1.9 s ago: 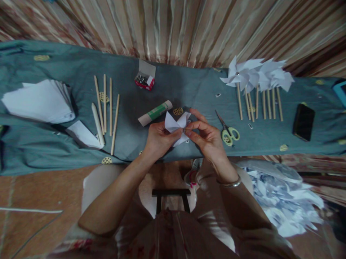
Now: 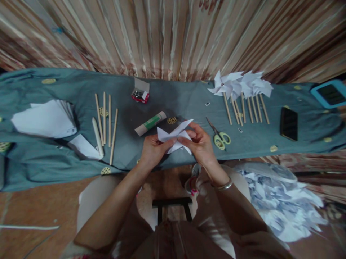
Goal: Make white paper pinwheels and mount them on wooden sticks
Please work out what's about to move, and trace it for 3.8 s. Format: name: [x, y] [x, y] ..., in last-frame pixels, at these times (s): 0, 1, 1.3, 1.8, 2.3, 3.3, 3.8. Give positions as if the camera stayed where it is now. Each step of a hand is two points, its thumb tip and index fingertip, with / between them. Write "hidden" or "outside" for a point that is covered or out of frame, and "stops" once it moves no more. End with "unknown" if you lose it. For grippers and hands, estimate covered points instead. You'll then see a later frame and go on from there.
white paper pinwheel: [176, 137] [183, 143] [182, 142] [179, 141] stops
left hand: [177, 140]/[174, 141] [185, 146]/[182, 142] [182, 143]/[181, 140] [179, 141]/[179, 138] [179, 139]/[178, 136] [181, 140]/[179, 138] [182, 139]/[179, 136]
right hand: [178, 138]/[182, 125] [185, 146]/[188, 142] [184, 143]/[186, 140] [182, 142]/[184, 137] [183, 142]/[184, 136] [182, 139]/[185, 137] [182, 138]/[186, 132]

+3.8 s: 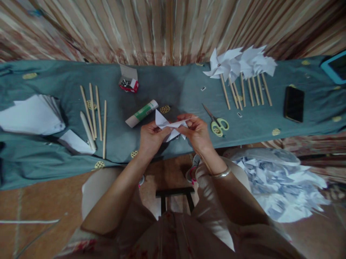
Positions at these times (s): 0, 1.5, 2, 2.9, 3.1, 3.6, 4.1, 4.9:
white paper pinwheel: [171, 127] [172, 126] [170, 126] [170, 127] [175, 134] stops
left hand: [174, 127]/[171, 125] [176, 127]/[172, 123] [174, 125]/[169, 126] [173, 129]/[170, 128] [172, 133]/[172, 132] [172, 135]/[174, 132] [171, 135]/[173, 137] [170, 136]/[173, 136]
right hand: [174, 126]/[178, 119] [174, 126]/[178, 122] [172, 128]/[177, 121] [174, 129]/[175, 126] [174, 135]/[175, 131] [173, 137]/[175, 132] [174, 137]/[174, 135] [172, 137]/[173, 135]

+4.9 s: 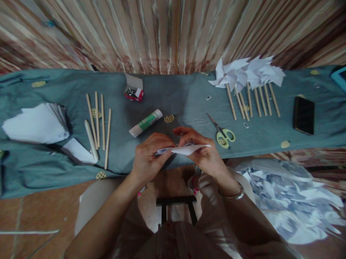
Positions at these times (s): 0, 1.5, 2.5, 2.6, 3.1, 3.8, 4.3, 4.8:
white paper pinwheel: [181, 150] [170, 134] [186, 171] [183, 174] [172, 168] [169, 161] stops
wooden stick: [108, 139] [109, 128] [168, 166] [166, 169] [172, 175] stops
left hand: [175, 149]/[178, 150] [114, 136]/[114, 122] [172, 174]/[171, 167] [170, 174]/[171, 168] [173, 172]/[171, 170] [175, 171]/[171, 172] [174, 172]/[170, 170] [175, 174]/[171, 171]
right hand: [177, 151]/[179, 149] [172, 138]/[171, 128] [190, 174]/[189, 168] [189, 176]/[188, 173] [178, 166]/[176, 166] [173, 163]/[170, 158] [173, 162]/[170, 158] [175, 157]/[170, 157]

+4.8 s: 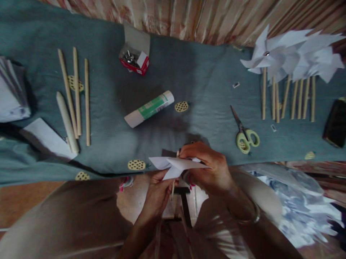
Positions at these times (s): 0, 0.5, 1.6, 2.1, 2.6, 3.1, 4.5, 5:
white paper pinwheel: [176, 165] [174, 158] [175, 167] [175, 169] [175, 168] [173, 160] [174, 153] [174, 152]
wooden stick: [174, 181] [176, 195] [173, 183] [173, 183] [173, 182] [173, 188] [175, 194] [177, 193]
right hand: [184, 161]/[179, 161] [177, 154]/[174, 153] [182, 165]/[179, 163] [184, 166]/[179, 166] [183, 166]/[179, 165] [179, 158]/[176, 156] [179, 154]/[179, 142] [175, 158]/[181, 144]

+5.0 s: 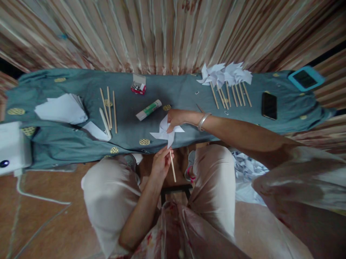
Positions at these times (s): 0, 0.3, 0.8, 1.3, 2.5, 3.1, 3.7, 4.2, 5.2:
white paper pinwheel: [166, 132] [166, 132] [165, 133] [165, 133] [164, 120] [161, 80] [164, 84] [182, 97] [185, 100]
wooden stick: [171, 158] [172, 159] [172, 159] [175, 158] [168, 152] [165, 115] [166, 116] [174, 126] [175, 127]
metal thumbtack: hidden hidden hidden hidden [164, 121] [162, 81] [164, 84] [182, 97] hidden
left hand: [172, 147]/[170, 146] [172, 147]/[170, 146] [173, 147]/[170, 146] [174, 145]/[172, 145] [170, 138]/[168, 138] [167, 102]/[165, 103] [170, 111]/[166, 111] [180, 121]/[176, 121] [182, 122]/[177, 122]
right hand: [167, 135]/[170, 129] [167, 135]/[170, 129] [168, 134]/[170, 129] [166, 135]/[171, 130] [174, 109]/[169, 117] [162, 126]/[163, 129] [169, 119]/[169, 124] [201, 89]/[193, 97] [187, 101]/[187, 103]

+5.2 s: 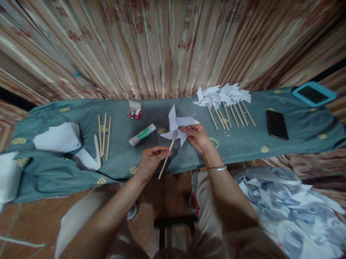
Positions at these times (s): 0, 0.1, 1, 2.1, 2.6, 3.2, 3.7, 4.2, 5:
white paper pinwheel: [178, 127] [178, 128] [178, 126] [172, 121] [171, 120] [174, 121] stops
wooden stick: [168, 155] [167, 156] [167, 143] [162, 139] [162, 138] [165, 139] stops
left hand: [175, 151]/[170, 150] [175, 151]/[171, 150] [169, 146]/[167, 146] [166, 142]/[162, 143] [166, 141]/[162, 142] [167, 143]/[164, 144] stops
right hand: [179, 129]/[180, 130] [179, 129]/[179, 126] [178, 128]/[180, 125] [183, 116]/[178, 124] [182, 123]/[177, 131] [180, 124]/[178, 132] [178, 124]/[177, 134] [178, 127]/[175, 130] [178, 129]/[181, 133]

